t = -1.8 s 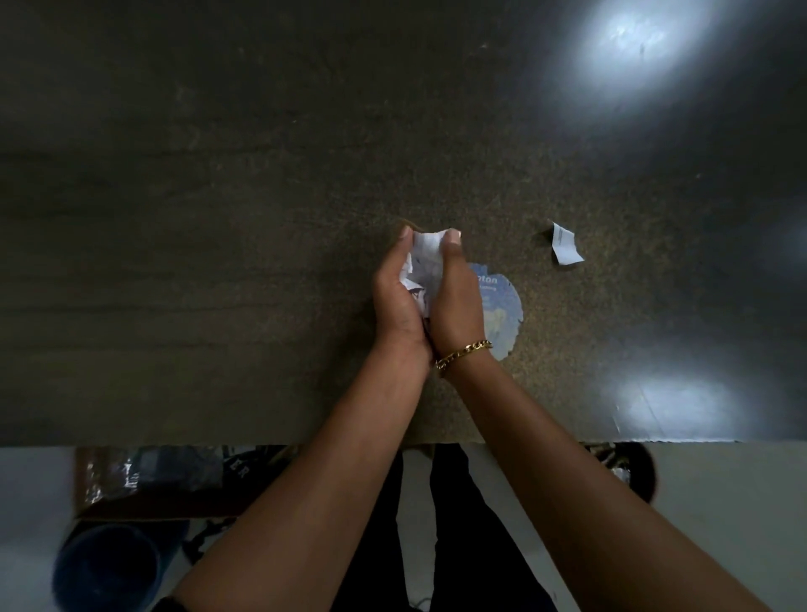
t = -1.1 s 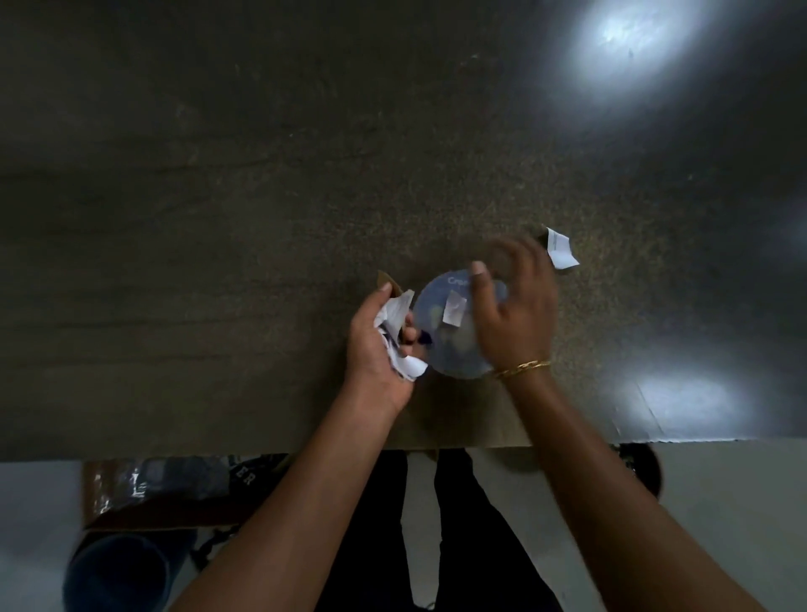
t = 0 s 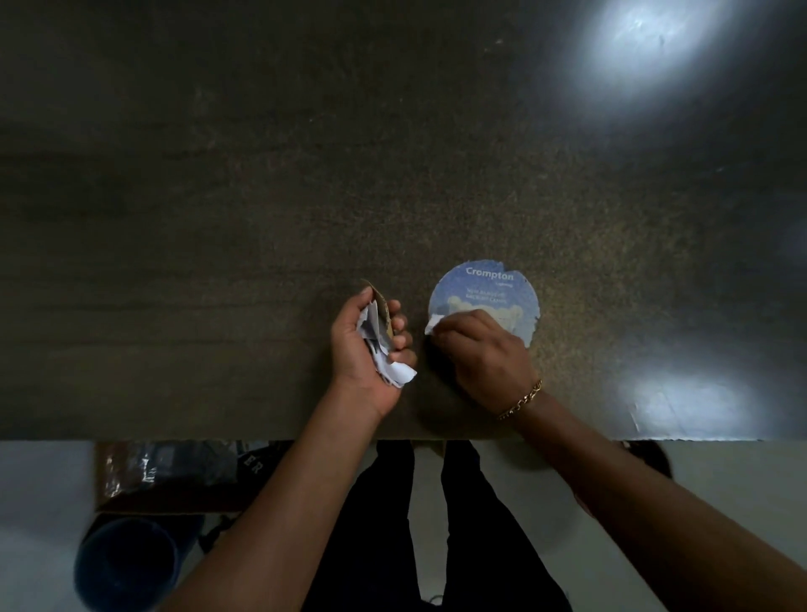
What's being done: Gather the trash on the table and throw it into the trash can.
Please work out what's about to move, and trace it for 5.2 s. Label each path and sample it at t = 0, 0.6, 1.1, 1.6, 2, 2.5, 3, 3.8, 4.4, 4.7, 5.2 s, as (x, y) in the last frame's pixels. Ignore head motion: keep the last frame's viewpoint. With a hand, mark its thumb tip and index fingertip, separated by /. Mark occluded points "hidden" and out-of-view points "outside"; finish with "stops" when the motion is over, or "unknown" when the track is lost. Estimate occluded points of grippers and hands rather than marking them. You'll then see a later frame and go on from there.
bunch of paper and cardboard scraps: (382, 338) (409, 318) (433, 351) (516, 291) (552, 311) (714, 415) outside (630, 474) (636, 485) (644, 486) (632, 479)
left hand: (374, 290)/(398, 310) (397, 319)/(435, 318) (426, 333)/(460, 339) (533, 276)/(555, 292) (563, 291)/(565, 301) (728, 395)/(694, 347) outside (639, 465)/(631, 472) (670, 476)/(641, 460) (669, 481)/(652, 468) (654, 482)/(638, 461)
right hand: (445, 348)/(437, 336) (409, 353)/(393, 338) (421, 342)/(427, 340) (532, 284)/(524, 258) (567, 302)/(569, 276) (718, 408)/(730, 384) outside (645, 478)/(647, 476) (660, 499)/(652, 489) (663, 497)/(661, 489) (627, 477)/(639, 472)

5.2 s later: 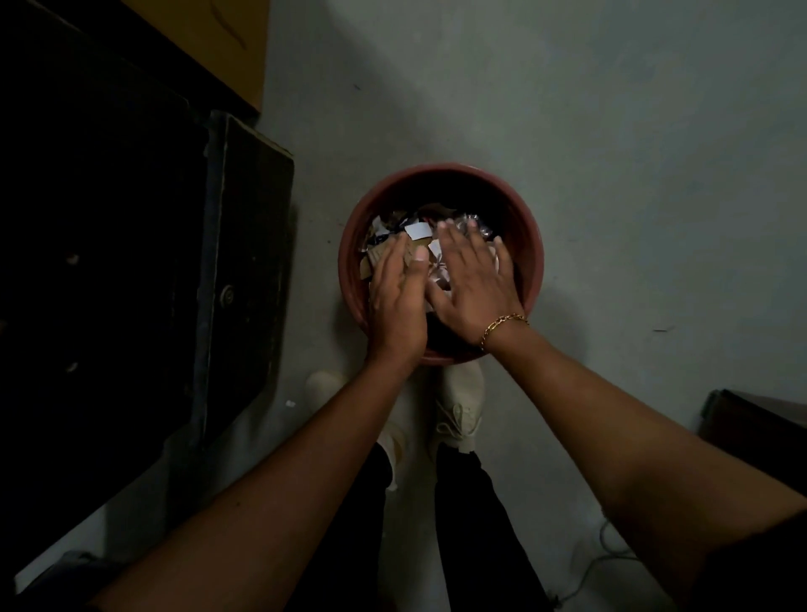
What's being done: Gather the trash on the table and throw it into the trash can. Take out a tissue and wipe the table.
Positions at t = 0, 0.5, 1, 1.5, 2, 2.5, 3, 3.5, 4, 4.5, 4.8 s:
bunch of paper and cardboard scraps: (436, 262) (458, 267) stops
left hand: (423, 249)/(408, 236) (427, 196)/(475, 218) (350, 297)/(289, 261) (345, 163)/(302, 30) unknown
right hand: (428, 275)/(444, 226) (438, 217)/(450, 205) (369, 213)/(356, 199) (385, 207)/(407, 183) unknown

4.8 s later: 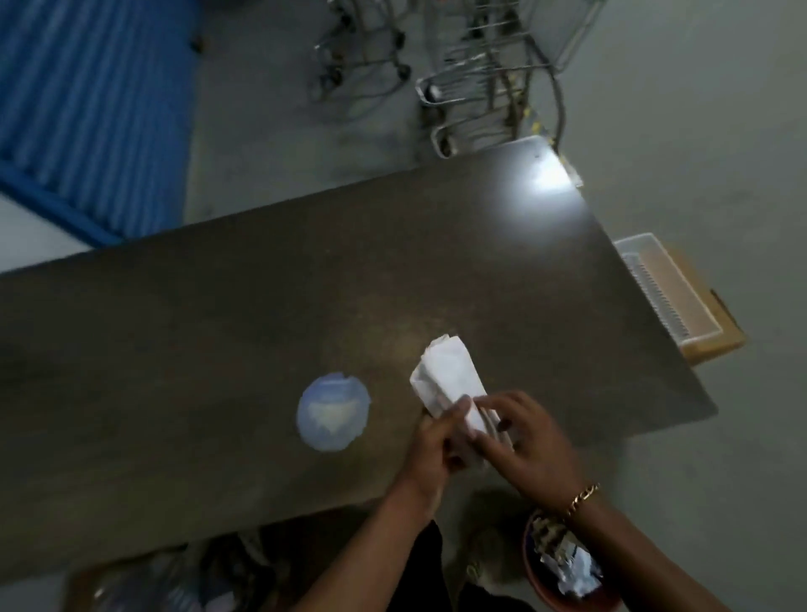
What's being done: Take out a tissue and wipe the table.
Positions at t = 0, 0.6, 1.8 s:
folded white tissue: (454, 389) (249, 444) (117, 454)
left hand: (476, 400)/(477, 401) (211, 447)/(227, 435) (93, 442)/(94, 446)
right hand: (471, 431)/(470, 408) (224, 461)/(255, 440) (174, 378)/(191, 354)

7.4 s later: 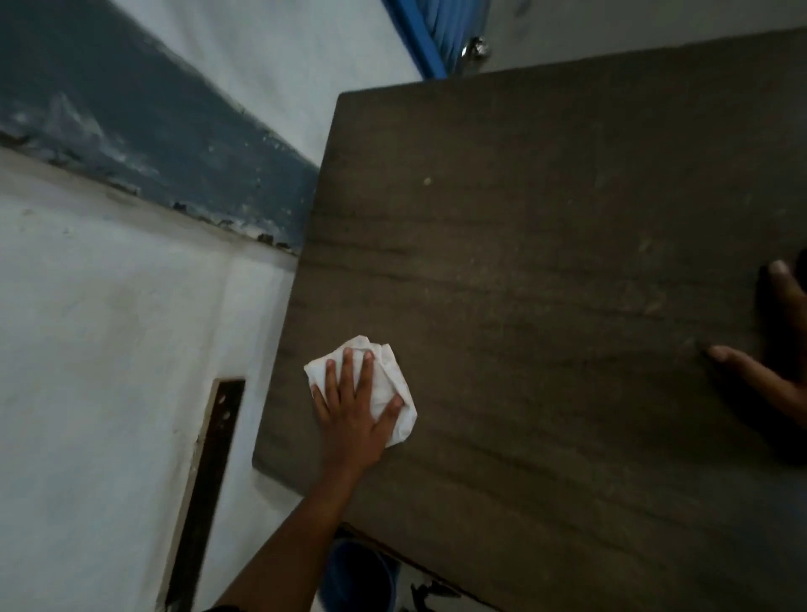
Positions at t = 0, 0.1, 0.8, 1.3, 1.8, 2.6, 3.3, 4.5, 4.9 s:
folded white tissue: hidden hidden (425, 125) (392, 322) (364, 496) (459, 114) (445, 318) (494, 213) (531, 95)

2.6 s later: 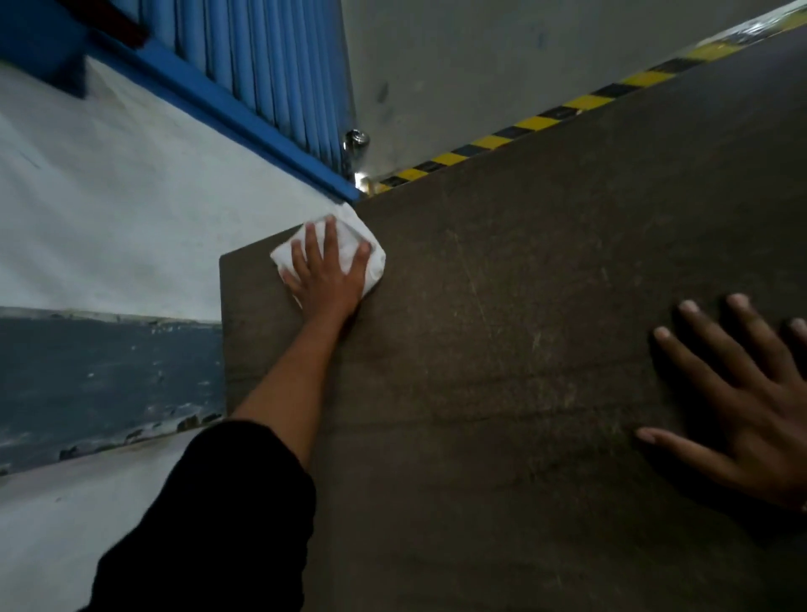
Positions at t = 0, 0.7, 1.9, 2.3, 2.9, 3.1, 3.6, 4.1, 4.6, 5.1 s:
folded white tissue: (329, 255) (385, 465) (393, 343) (386, 222) (451, 487) outside outside (463, 303) (452, 216) (487, 440)
left hand: (367, 245)/(328, 220) (430, 470)/(386, 422) (438, 344)/(400, 304) (428, 213)/(388, 181) (507, 505)/(459, 440) outside/(475, 565) outside (518, 312)/(472, 260) (504, 209)/(458, 169) (546, 451)/(495, 388)
right hand: (650, 436)/(667, 331) (655, 438)/(671, 331) (678, 454)/(710, 358) (677, 452)/(708, 357) (680, 467)/(709, 359) (720, 452)/(752, 338) (770, 424)/outside (761, 413)/(805, 310) (761, 410)/(800, 313) (771, 421)/outside

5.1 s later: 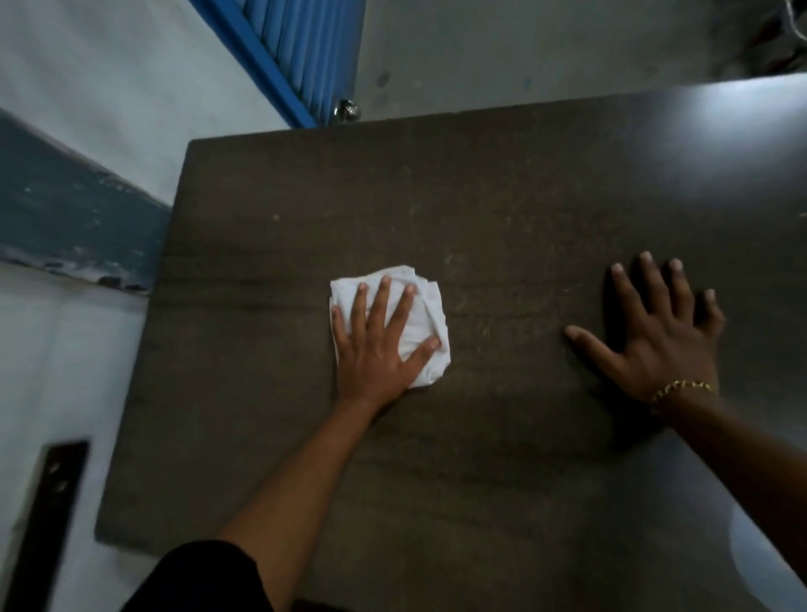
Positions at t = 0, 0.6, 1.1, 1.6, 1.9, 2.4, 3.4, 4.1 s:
folded white tissue: (390, 328) (366, 574) (386, 375) (403, 174) (407, 162) (392, 373) (416, 326) (441, 166)
left hand: (432, 342)/(407, 291) (416, 581)/(371, 515) (433, 386)/(398, 337) (444, 181)/(416, 144) (446, 168)/(420, 131) (438, 387)/(406, 334) (463, 338)/(430, 289) (481, 176)/(458, 133)
right hand: (580, 325)/(622, 268) (628, 314)/(671, 252) stops

